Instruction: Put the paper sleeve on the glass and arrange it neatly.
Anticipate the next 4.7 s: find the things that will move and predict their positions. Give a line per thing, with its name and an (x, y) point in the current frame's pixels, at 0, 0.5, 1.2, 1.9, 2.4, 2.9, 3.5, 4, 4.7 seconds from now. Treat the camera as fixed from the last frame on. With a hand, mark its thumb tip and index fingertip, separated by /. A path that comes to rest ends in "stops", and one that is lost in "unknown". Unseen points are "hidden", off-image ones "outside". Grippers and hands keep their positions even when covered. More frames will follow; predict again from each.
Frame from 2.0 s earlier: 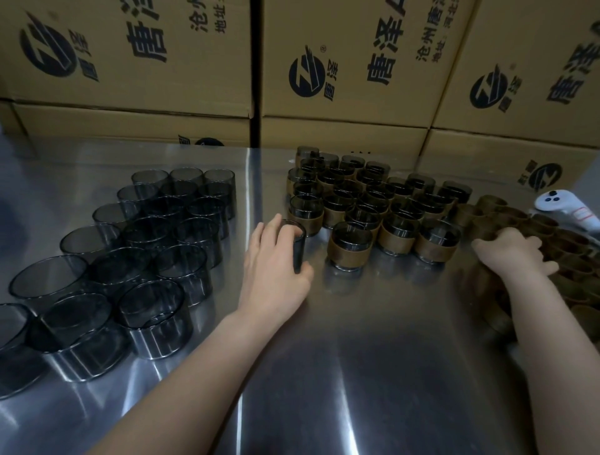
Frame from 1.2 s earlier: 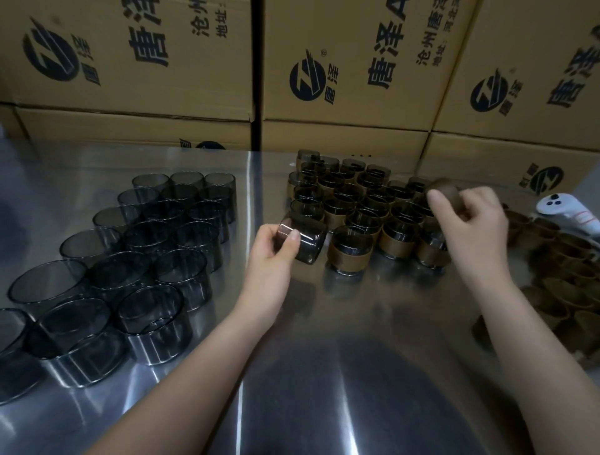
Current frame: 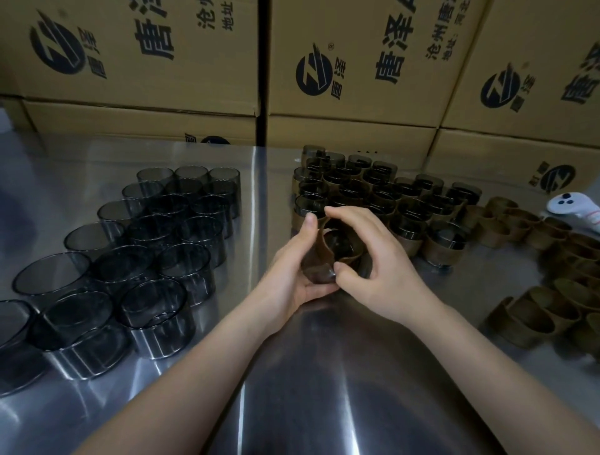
smoky glass cup: (323, 255) (326, 252) (332, 247) (331, 246) (335, 236) (335, 237) (339, 240) (349, 283) (353, 287)
brown paper sleeve: (339, 243) (333, 242) (337, 240) (333, 242) (336, 233) (336, 234) (340, 238) (349, 271) (353, 279)
left hand: (317, 217)/(338, 227) (332, 248)/(335, 237) (338, 257)/(331, 227) (343, 253)/(325, 228) (321, 221)/(338, 218) (321, 226)/(340, 223) (327, 221)/(341, 222) (321, 207)/(348, 262) (319, 221)/(342, 264)
right hand: (336, 266)/(324, 211) (331, 265)/(325, 205) (349, 258)/(338, 204) (348, 243)/(337, 206) (359, 224)/(336, 211) (360, 228)/(340, 210) (373, 205)/(340, 205) (369, 215)/(348, 247) (367, 215)/(355, 256)

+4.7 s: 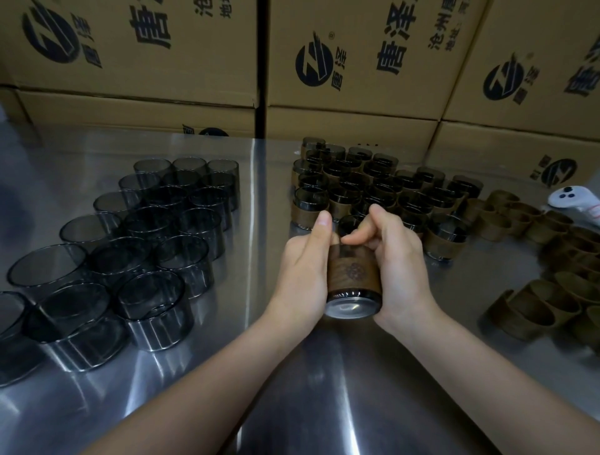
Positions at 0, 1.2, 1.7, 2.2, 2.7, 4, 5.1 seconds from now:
smoky glass cup: (353, 280) (358, 273) (356, 277) (347, 266) (324, 246) (307, 237) (307, 234)
smoky glass cup: (201, 233) (201, 233) (201, 233) (201, 233) (201, 233) (201, 233) (229, 234)
brown paper sleeve: (353, 271) (359, 276) (356, 279) (348, 269) (327, 249) (308, 247) (307, 248)
brown paper sleeve: (520, 315) (520, 315) (520, 315) (520, 315) (520, 315) (454, 290) (411, 272)
left hand: (319, 213)/(342, 256) (336, 217)/(366, 245) (332, 221)/(362, 247) (319, 214)/(346, 247) (325, 217)/(324, 230) (316, 256)/(296, 209) (281, 240)/(276, 215)
right hand: (368, 206)/(356, 247) (385, 218)/(351, 237) (369, 211)/(351, 250) (391, 205)/(348, 222) (452, 193)/(433, 217) (416, 228)/(419, 242) (429, 227)/(413, 231)

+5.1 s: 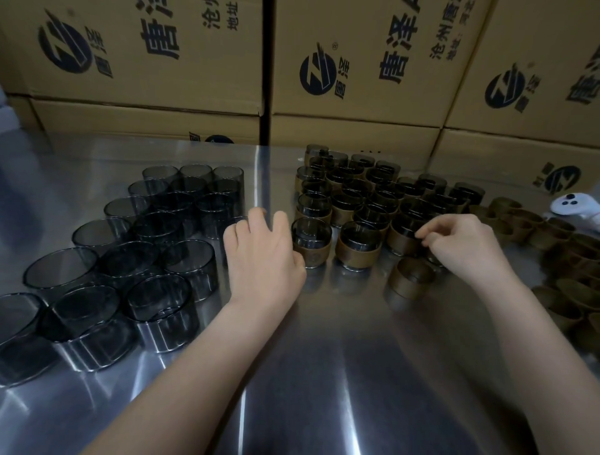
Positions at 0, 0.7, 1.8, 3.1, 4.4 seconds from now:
smoky glass cup: (234, 239) (252, 235) (346, 257) (336, 246) (339, 241)
brown paper sleeve: (412, 278) (409, 278) (384, 229) (344, 237) (342, 230)
left hand: (284, 245)/(279, 221) (266, 255)/(266, 215) (334, 229)/(346, 231) (337, 248)/(336, 222) (339, 239)/(344, 215)
right hand: (430, 233)/(414, 238) (420, 267)/(419, 272) (391, 208)/(379, 197) (338, 260)/(331, 204) (366, 218)/(343, 208)

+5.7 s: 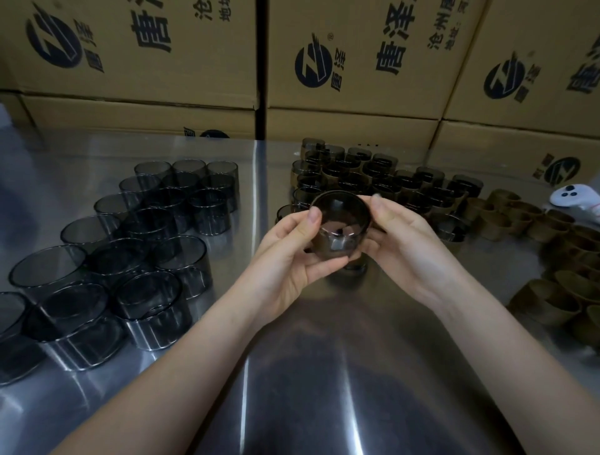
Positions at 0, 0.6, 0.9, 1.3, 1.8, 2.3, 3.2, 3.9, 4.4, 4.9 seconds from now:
smoky glass cup: (337, 229) (358, 269) (342, 280) (344, 282) (346, 282) (348, 281) (350, 270) (343, 258) (341, 253) (333, 247)
brown paper sleeve: (339, 220) (357, 258) (342, 266) (344, 267) (347, 269) (348, 271) (351, 273) (344, 269) (345, 266) (339, 259)
left hand: (320, 212)/(334, 212) (329, 205)/(370, 247) (308, 211)/(344, 249) (316, 214)/(338, 253) (320, 212)/(343, 256) (322, 209)/(348, 256) (372, 261)/(358, 240) (363, 276)/(340, 239) (353, 266)/(351, 251) (341, 252)/(348, 236)
right hand: (372, 198)/(340, 200) (395, 195)/(354, 219) (371, 201)/(337, 236) (364, 205)/(342, 241) (363, 203)/(348, 246) (364, 203)/(347, 248) (383, 214)/(348, 225) (363, 218)/(345, 234) (376, 208)/(359, 229) (474, 230)/(483, 237)

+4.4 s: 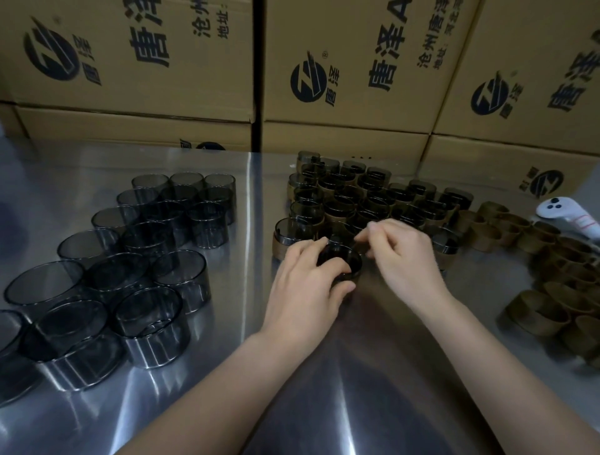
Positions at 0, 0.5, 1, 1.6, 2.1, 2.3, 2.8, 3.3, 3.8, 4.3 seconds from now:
smoky glass cup: (292, 239) (291, 237) (281, 237) stops
smoky glass cup: (339, 266) (331, 261) (320, 252) (318, 257) stops
smoky glass cup: (208, 225) (208, 225) (208, 225) (208, 225) (208, 225) (211, 224) (230, 234) (238, 238) (244, 196) (311, 219)
brown paper sleeve: (284, 250) (279, 248) (271, 247) (275, 248) stops
brown paper sleeve: (343, 279) (337, 272) (326, 265) (321, 267) (315, 267) stops
brown paper sleeve: (538, 314) (538, 314) (515, 307) (438, 304) (407, 290) (406, 290) (405, 291) (394, 284) (394, 255) (386, 234)
left hand: (351, 280)/(349, 264) (339, 265)/(345, 249) (317, 260)/(324, 229) (298, 240)/(294, 208) (256, 238)/(237, 210) (255, 238)/(242, 217) (260, 243)/(250, 225) (241, 249)/(238, 233) (242, 208)/(244, 204) (274, 211)/(298, 216)
right hand: (373, 222)/(356, 242) (466, 243)/(475, 250) (459, 253)/(470, 264) (407, 250)/(408, 261) (408, 240)/(387, 243) (422, 250)/(400, 253) (404, 283)/(399, 281) (396, 273)/(394, 271) (381, 253)/(368, 242) (378, 223)/(376, 214)

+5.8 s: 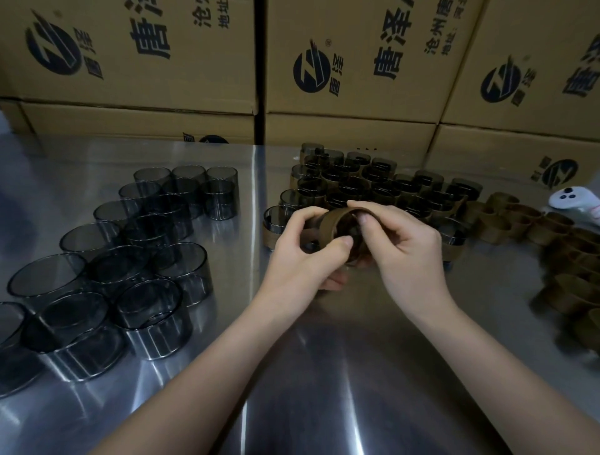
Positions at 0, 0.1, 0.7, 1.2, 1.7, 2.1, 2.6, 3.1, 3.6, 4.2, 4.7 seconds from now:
smoky glass cup: (326, 238) (326, 239) (330, 238) (336, 237) (342, 235) (352, 234) (359, 248) (353, 279) (355, 281) (355, 282) (371, 248)
brown paper sleeve: (345, 233) (344, 234) (345, 236) (340, 232) (337, 230) (345, 230) (357, 243) (353, 268) (354, 277) (354, 277) (368, 251)
left hand: (351, 243)/(342, 218) (350, 244)/(341, 218) (358, 253)/(346, 221) (349, 244)/(328, 216) (340, 237)/(333, 209) (336, 226)/(334, 208) (341, 224)/(357, 216) (323, 213)/(358, 253) (321, 219)/(349, 267) (327, 220)/(352, 272) (308, 243)/(294, 231)
right hand: (368, 216)/(353, 200) (365, 216)/(353, 202) (362, 220)/(352, 207) (373, 206)/(342, 214) (366, 208)/(336, 208) (374, 206)/(348, 204) (383, 197)/(343, 203) (366, 211)/(346, 243) (367, 203)/(357, 248) (375, 201)/(353, 252) (371, 227)/(360, 220)

